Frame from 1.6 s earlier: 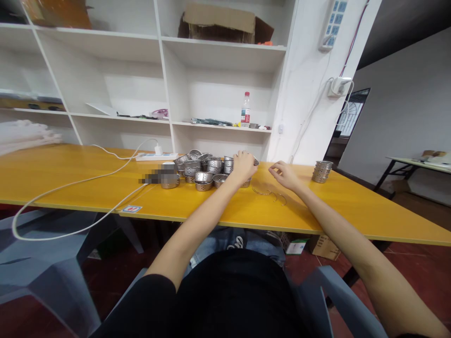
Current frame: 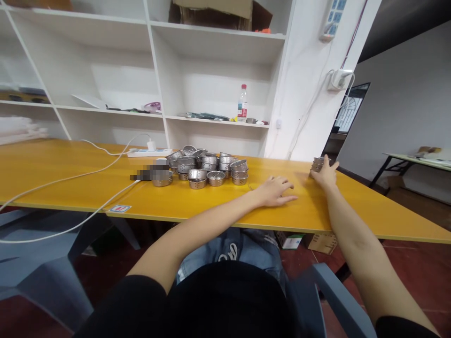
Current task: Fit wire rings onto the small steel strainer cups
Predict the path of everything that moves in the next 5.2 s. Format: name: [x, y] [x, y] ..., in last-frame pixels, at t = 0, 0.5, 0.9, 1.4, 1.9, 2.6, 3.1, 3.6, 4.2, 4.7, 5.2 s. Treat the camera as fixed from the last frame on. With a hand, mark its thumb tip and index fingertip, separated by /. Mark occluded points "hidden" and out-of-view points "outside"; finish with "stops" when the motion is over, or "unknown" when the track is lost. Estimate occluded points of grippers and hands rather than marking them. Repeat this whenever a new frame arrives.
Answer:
small steel strainer cup: [314, 174] [314, 175] [306, 176] [278, 173] [271, 172] [258, 175] [257, 175] [255, 175] [256, 176] [254, 175] [251, 175]
small steel strainer cup: [316, 170] [315, 170] [308, 171] [279, 169] [273, 168] [272, 175] [270, 178] [267, 178] [268, 178] [272, 184] [272, 184]
small steel strainer cup: [317, 165] [317, 165] [309, 166] [280, 164] [275, 163] [274, 169] [273, 170] [272, 170] [276, 166] [285, 169] [282, 176]
small steel strainer cup: [319, 161] [318, 161] [311, 161] [280, 159] [276, 159] [275, 166] [274, 166] [272, 165] [277, 161] [286, 164] [289, 165]
left hand: [296, 199]/[293, 191] [292, 202]/[282, 194] [289, 200]/[283, 189] [284, 185]/[280, 184] [269, 184]/[272, 178] [273, 185]/[270, 176] [273, 187]/[269, 176] [273, 186]/[267, 176] [272, 186]/[270, 172] [274, 185]/[269, 175] [273, 184]/[266, 178]
right hand: [311, 172]/[326, 156] [312, 171]/[321, 161] [303, 170]/[312, 162] [275, 172]/[282, 166] [270, 170]/[278, 166] [268, 173]/[281, 173] [268, 172]/[278, 173] [266, 173]/[276, 172] [271, 170]/[282, 167] [279, 171]/[290, 172] [278, 163]/[290, 169]

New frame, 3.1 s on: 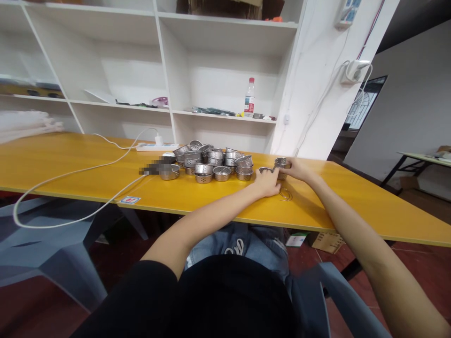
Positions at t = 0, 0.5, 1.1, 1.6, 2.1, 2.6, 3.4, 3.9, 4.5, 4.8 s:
small steel strainer cup: [265, 172] [263, 171] [264, 172] [262, 171] [259, 171] [259, 170] hidden hidden [266, 190] [265, 189]
small steel strainer cup: [282, 167] [280, 166] [284, 163] [294, 166] [290, 173] stops
small steel strainer cup: [283, 162] [281, 162] [286, 158] [295, 161] [297, 162] [304, 178] hidden hidden hidden hidden
thin wire ring: hidden hidden hidden hidden hidden hidden [295, 196] [300, 194] [304, 190] [305, 187]
left hand: [280, 184]/[276, 173] [280, 184]/[274, 173] [279, 184]/[278, 169] [281, 183]/[276, 173] [280, 181]/[273, 175] [280, 182]/[272, 178] [275, 178]/[277, 174] [269, 178]/[274, 175] [261, 194]/[264, 196] [262, 193]/[264, 194]
right hand: [275, 169]/[286, 170] [273, 170]/[283, 169] [279, 167]/[290, 165] [286, 168]/[298, 169] [286, 160]/[298, 167] [305, 182]/[309, 180] [292, 197]/[297, 194] [298, 190]/[301, 188] [303, 188]/[303, 188] [303, 185]/[303, 183]

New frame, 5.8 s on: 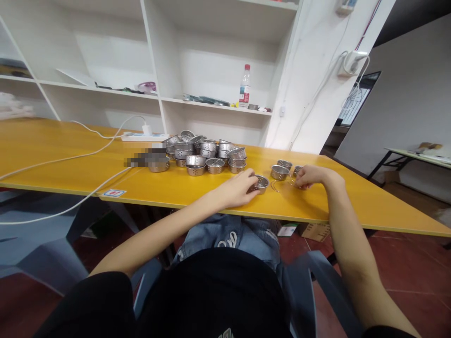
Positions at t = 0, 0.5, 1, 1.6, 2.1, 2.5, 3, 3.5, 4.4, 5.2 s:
thin wire ring: [292, 185] [290, 186] [295, 186] [287, 190] [279, 174] [263, 173] [264, 175] stops
left hand: [260, 191]/[256, 191] [257, 194]/[250, 191] [259, 195]/[249, 190] [260, 195]/[251, 191] [257, 192]/[253, 186] [260, 193]/[260, 172] [259, 193]/[260, 174] [260, 194]/[260, 174] [259, 193]/[260, 175] [260, 193]/[254, 176]
right hand: [297, 189]/[303, 186] [295, 187]/[299, 185] [297, 185]/[298, 182] [293, 192]/[296, 192] [278, 176]/[280, 174] [265, 169]/[260, 166] [264, 170]/[263, 170] [259, 175]/[263, 175] [265, 173]/[261, 174] [267, 176]/[259, 179]

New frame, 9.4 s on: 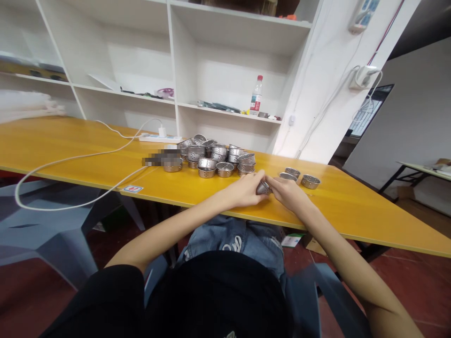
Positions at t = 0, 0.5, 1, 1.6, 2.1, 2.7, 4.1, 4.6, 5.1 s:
left hand: [267, 197]/[263, 185] [266, 197]/[262, 182] [266, 197]/[267, 176] [266, 199]/[268, 180] [266, 199]/[264, 182] [265, 200]/[263, 183] [266, 201]/[268, 182] [270, 204]/[273, 182] [269, 203]/[272, 176]

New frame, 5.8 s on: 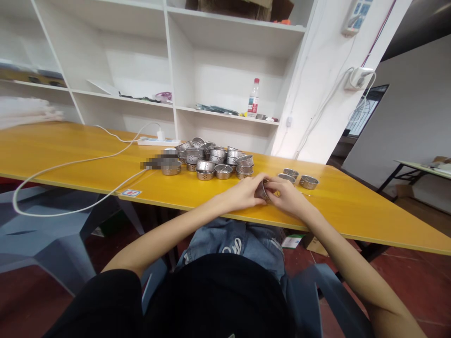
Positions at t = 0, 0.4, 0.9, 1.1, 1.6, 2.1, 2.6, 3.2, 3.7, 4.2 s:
small steel strainer cup: [262, 191] [259, 190] [219, 160] [218, 164] [226, 166] stops
small steel strainer cup: [286, 178] [286, 178] [286, 178] [286, 178] [286, 178] [286, 178] [288, 181] [276, 178] [250, 189] [253, 195]
thin wire ring: hidden hidden hidden hidden [283, 195] [283, 195] [292, 196] [289, 194] [273, 185] [264, 182]
left hand: [267, 203]/[271, 183] [263, 203]/[263, 188] [231, 158]/[226, 151] [231, 166]/[224, 163] [228, 169]/[229, 165] [245, 162]/[242, 163] [285, 184]/[288, 180] [274, 188]/[272, 185] [253, 198]/[246, 194] [259, 205]/[258, 182]
right hand: [268, 190]/[265, 197] [270, 192]/[267, 197] [274, 180]/[268, 181] [276, 179]/[270, 178] [294, 182]/[296, 185] [287, 194]/[281, 197] [294, 198]/[293, 197] [298, 198]/[291, 196] [279, 183]/[281, 183] [266, 177]/[269, 178]

